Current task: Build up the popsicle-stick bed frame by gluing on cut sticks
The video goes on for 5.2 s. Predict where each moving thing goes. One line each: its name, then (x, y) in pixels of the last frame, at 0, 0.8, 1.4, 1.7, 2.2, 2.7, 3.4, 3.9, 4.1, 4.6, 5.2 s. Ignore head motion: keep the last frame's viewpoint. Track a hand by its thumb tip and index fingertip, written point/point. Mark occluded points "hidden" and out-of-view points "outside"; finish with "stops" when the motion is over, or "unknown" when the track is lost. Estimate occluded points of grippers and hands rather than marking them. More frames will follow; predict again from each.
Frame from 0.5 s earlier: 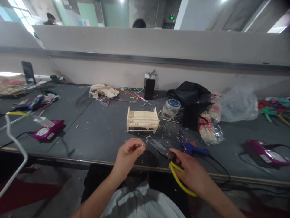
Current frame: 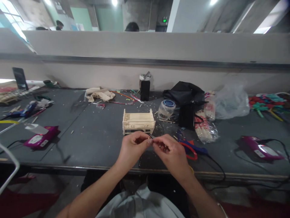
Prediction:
scissors with red and yellow handles: (183, 149) (183, 149) (183, 149) (183, 149) (183, 149) (168, 149) (169, 153) (167, 176) stops
short cut wooden stick: (152, 140) (151, 122) (151, 122) (151, 122) (151, 122) (150, 155) (144, 156) (147, 160) (147, 161) (147, 162) (146, 164)
left hand: (152, 141)/(151, 142) (149, 124)/(150, 122) (150, 122)/(151, 125) (149, 122)/(150, 125) (149, 124)/(152, 123) (150, 155)/(153, 156) (144, 155)/(145, 160) (148, 163)/(144, 168) (148, 165)/(143, 169) (149, 162)/(145, 169) (147, 165)/(142, 168)
right hand: (154, 144)/(152, 143) (153, 126)/(152, 127) (152, 126)/(152, 126) (152, 126)/(152, 126) (153, 128)/(153, 128) (165, 158)/(163, 151) (178, 162)/(169, 148) (164, 183)/(160, 167) (167, 179)/(160, 167) (175, 180)/(162, 164) (174, 182)/(160, 168)

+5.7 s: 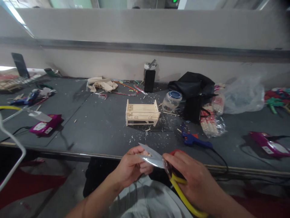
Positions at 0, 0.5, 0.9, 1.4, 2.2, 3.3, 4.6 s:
scissors with red and yellow handles: (169, 169) (169, 169) (169, 169) (171, 166) (170, 169) (165, 147) (165, 147)
blue hot glue gun: (193, 140) (193, 140) (193, 140) (193, 140) (193, 140) (190, 138) (180, 132)
short cut wooden stick: (149, 155) (149, 155) (148, 155) (146, 147) (148, 153) (137, 141) (134, 125)
left hand: (149, 158)/(144, 160) (149, 159)/(142, 160) (148, 160)/(144, 160) (146, 150)/(145, 155) (151, 155)/(149, 158) (136, 140)/(138, 139) (138, 125)/(141, 125)
right hand: (175, 173)/(161, 159) (174, 173)/(161, 160) (175, 173)/(162, 159) (175, 169)/(164, 156) (176, 171)/(163, 158) (200, 146)/(194, 134) (172, 135)/(168, 134)

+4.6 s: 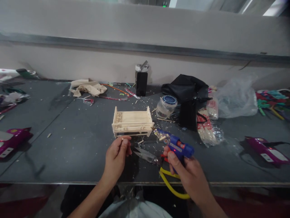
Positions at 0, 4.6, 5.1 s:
short cut wooden stick: (123, 139) (134, 152) (134, 149)
left hand: (128, 139)/(131, 139) (134, 152)/(137, 153) (136, 150)/(135, 149)

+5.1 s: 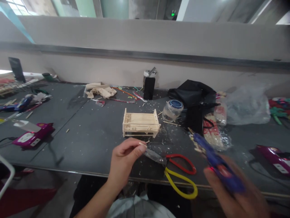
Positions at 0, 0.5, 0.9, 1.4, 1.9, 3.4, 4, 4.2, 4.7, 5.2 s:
blue hot glue gun: hidden (186, 154) (195, 159) stops
short cut wooden stick: (143, 145) (152, 132) (158, 132) (156, 130) (156, 132) (160, 128) (157, 124) stops
left hand: (145, 146)/(144, 145) (154, 134)/(154, 135) (156, 133)/(155, 132) (154, 132)/(154, 131) (153, 133)/(155, 133) (151, 131)/(151, 120) (155, 127)/(155, 127) stops

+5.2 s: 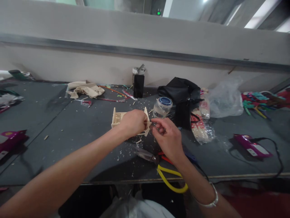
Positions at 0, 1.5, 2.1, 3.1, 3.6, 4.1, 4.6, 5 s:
left hand: (144, 125)/(144, 128) (146, 125)/(143, 126) (146, 125)/(143, 126) (144, 125)/(144, 127) (144, 125)/(145, 115) (128, 142)/(123, 159) (140, 128)/(144, 121) (144, 125)/(141, 127)
right hand: (154, 127)/(150, 122) (152, 124)/(148, 122) (152, 124)/(149, 124) (153, 127)/(149, 122) (156, 127)/(153, 120) (149, 129)/(149, 129) (156, 126)/(151, 118) (151, 125)/(148, 124)

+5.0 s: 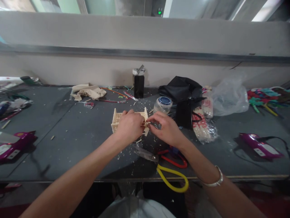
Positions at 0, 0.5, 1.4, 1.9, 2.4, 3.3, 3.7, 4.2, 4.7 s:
short cut wooden stick: (146, 123) (146, 122) (144, 123) hidden hidden (145, 157) (140, 163) (139, 185) (138, 182)
left hand: (143, 125)/(141, 127) (144, 124)/(141, 127) (141, 125)/(138, 127) (141, 126)/(139, 124) (138, 143)/(136, 146) (143, 156)/(140, 159) (136, 164)/(135, 170) (137, 187)/(135, 198) (136, 182)/(133, 195)
right hand: (149, 125)/(147, 123) (149, 124)/(146, 123) (153, 128)/(149, 123) (162, 145)/(156, 140) (172, 172)/(158, 160) (145, 153)/(145, 156) (143, 157)/(146, 165) (140, 173)/(144, 185) (142, 184)/(141, 189)

